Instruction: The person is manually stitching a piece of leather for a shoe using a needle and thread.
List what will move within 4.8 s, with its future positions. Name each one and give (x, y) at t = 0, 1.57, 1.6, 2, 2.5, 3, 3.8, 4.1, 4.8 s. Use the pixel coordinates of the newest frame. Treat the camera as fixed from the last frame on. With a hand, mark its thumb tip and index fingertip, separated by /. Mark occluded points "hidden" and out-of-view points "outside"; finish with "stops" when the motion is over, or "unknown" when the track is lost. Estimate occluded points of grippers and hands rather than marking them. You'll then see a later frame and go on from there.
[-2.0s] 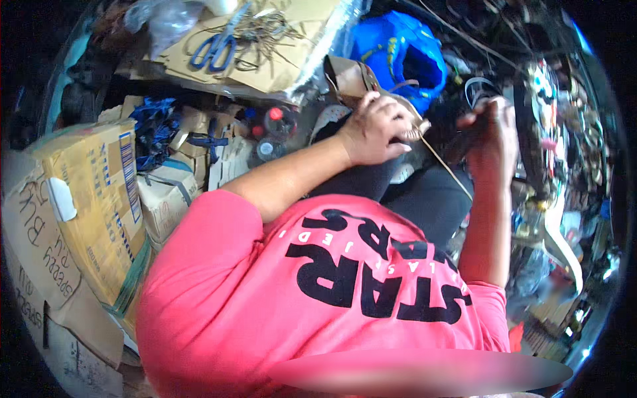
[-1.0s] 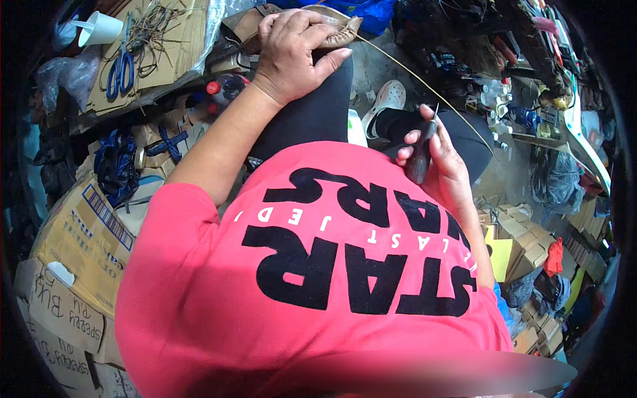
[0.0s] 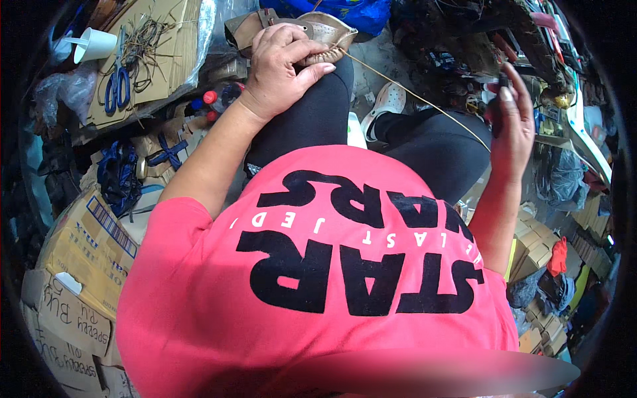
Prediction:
dark-handled awl: (500, 109) (395, 80) (392, 80) (380, 70) (378, 66) (366, 62) (364, 52) (382, 65) (366, 55)
tan thread with needle: (418, 98) (470, 126) (471, 125) (468, 125) (475, 132) (458, 118) (409, 91) (352, 52) (344, 50)
left hand: (328, 72)/(323, 51) (333, 66)/(330, 48) (333, 66)/(330, 48) (332, 64)/(332, 46) (333, 64)/(330, 44) (331, 58)/(325, 44) (325, 66)/(320, 55) (321, 54)/(311, 46) (325, 58)/(316, 46)
right hand: (503, 91)/(502, 66) (390, 89)/(381, 67) (387, 88)/(379, 66) (373, 77)/(364, 56) (373, 74)/(362, 55) (362, 69)/(353, 49) (354, 65)/(341, 59) (378, 77)/(367, 59) (359, 62)/(347, 49)

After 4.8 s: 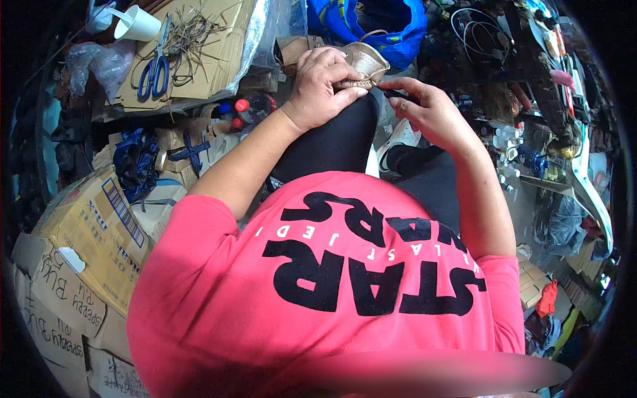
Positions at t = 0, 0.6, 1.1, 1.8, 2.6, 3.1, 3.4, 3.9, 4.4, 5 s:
brown leather shoe upper: (348, 62) (348, 61) (334, 65) (329, 59) (452, 160) (434, 173) (433, 176) (426, 166) stops
dark-handled awl: (400, 97) (402, 84) outside outside stops
tan thread with needle: (380, 88) (430, 130) (414, 120) (401, 104) (444, 197) (467, 183) (455, 182) (457, 187) (494, 200) (495, 219)
left hand: (361, 92)/(355, 79) (369, 93)/(365, 84) (372, 98)/(374, 86) (358, 91)/(355, 76) (444, 178)/(442, 163) (442, 170)/(449, 162) (436, 172)/(440, 166) (421, 159)/(423, 145) (400, 177)/(413, 149) (400, 179)/(417, 142)
right hand: (392, 102)/(383, 86) (400, 96)/(387, 86) outside outside (465, 177)/(463, 180) (519, 184)/(506, 166) (459, 187)/(460, 189) (477, 184)/(468, 181) (548, 233)/(547, 228) (561, 336)/(558, 342)

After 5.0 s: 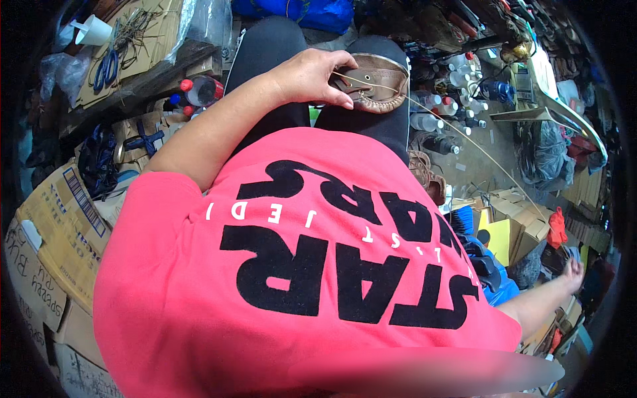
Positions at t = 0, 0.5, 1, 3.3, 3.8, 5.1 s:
brown leather shoe upper: (370, 82) (369, 84) (368, 85) (343, 71) (335, 84) (340, 73)
tan thread with needle: (473, 142) (480, 150) (384, 92) hidden (280, 142) (279, 107)

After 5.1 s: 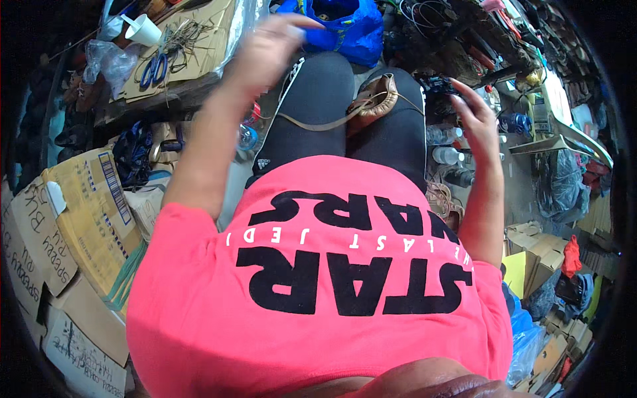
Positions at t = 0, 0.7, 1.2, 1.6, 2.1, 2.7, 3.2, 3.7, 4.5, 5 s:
brown leather shoe upper: (373, 101) (378, 112) (379, 108) (382, 107) (383, 107) (385, 106) (387, 109) (388, 105) (401, 115) (397, 111)
tan thread with needle: (318, 127) (364, 111) (395, 104) (400, 107) (400, 106) (396, 110) (412, 132) (416, 113) (418, 119) (436, 98)
left hand: (292, 40)/(305, 34) (382, 106)/(382, 100) (376, 110)/(379, 101) (381, 115)/(383, 100) (381, 114)/(383, 101) (385, 118)/(390, 104) (386, 129)/(395, 114) (392, 119)/(397, 97) (401, 135)/(409, 110) (402, 133)/(399, 112)
right hand: (455, 100)/(453, 84) (397, 100)/(404, 102) (409, 98)/(406, 95) (414, 119)/(411, 110) (412, 118)/(409, 111) (399, 115)/(405, 118) (397, 98)/(406, 98) (460, 44)/(445, 42) (436, 127)/(432, 114) (477, 87)/(464, 92)

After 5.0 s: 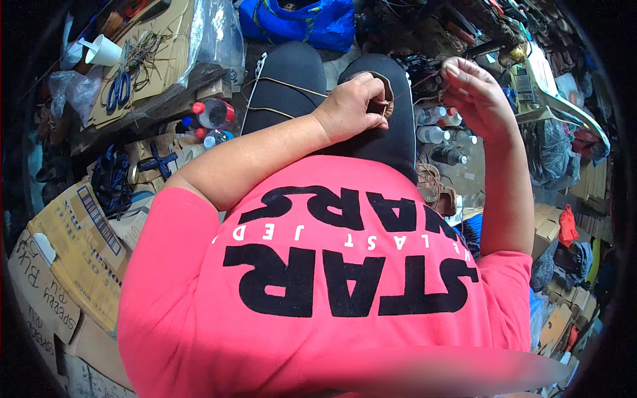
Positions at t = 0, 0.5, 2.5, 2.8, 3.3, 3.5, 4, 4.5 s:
tan thread with needle: (418, 84) (400, 101) (400, 103) (399, 102) (389, 108) (398, 105) (400, 129) (405, 116)
left hand: (383, 123)/(378, 101) (385, 127)/(380, 109) (384, 126)/(379, 109) (383, 126)/(378, 111) (384, 126)/(379, 111) (383, 125)/(381, 110) (371, 128)/(383, 114) (377, 126)/(382, 109)
right hand: (461, 68)/(448, 75) (411, 124)/(409, 115) (401, 120)/(400, 114) (400, 118)/(398, 111) (390, 114)/(391, 108) (399, 122)/(402, 116) (389, 98)/(392, 90) outside

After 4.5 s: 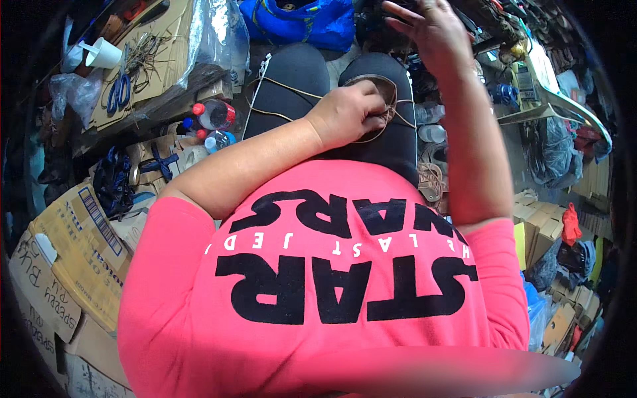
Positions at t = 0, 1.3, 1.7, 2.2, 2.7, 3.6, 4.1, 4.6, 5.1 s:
brown leather shoe upper: (374, 101) (373, 102) (371, 99) (369, 100) (370, 99) (367, 101) (365, 107) stops
tan thread with needle: (405, 114) (410, 98) (402, 104) (396, 107) (386, 107) (386, 106) (399, 117) (424, 101) (430, 85)
left hand: (377, 125)/(382, 108) (383, 117)/(383, 98) (382, 118)/(375, 104) (382, 119)/(374, 106) (373, 125)/(379, 109) (369, 128)/(380, 116) (377, 103)/(384, 96) (388, 104)/(394, 104) (382, 106)/(392, 103)
right hand: outside (439, 91)/(440, 105) (440, 116)/(435, 101) (401, 118)/(401, 110) (394, 106)/(406, 104) (389, 96)/(391, 89) (454, 65)/(447, 77) (536, 166)/(536, 150) (496, 80)/(486, 68)

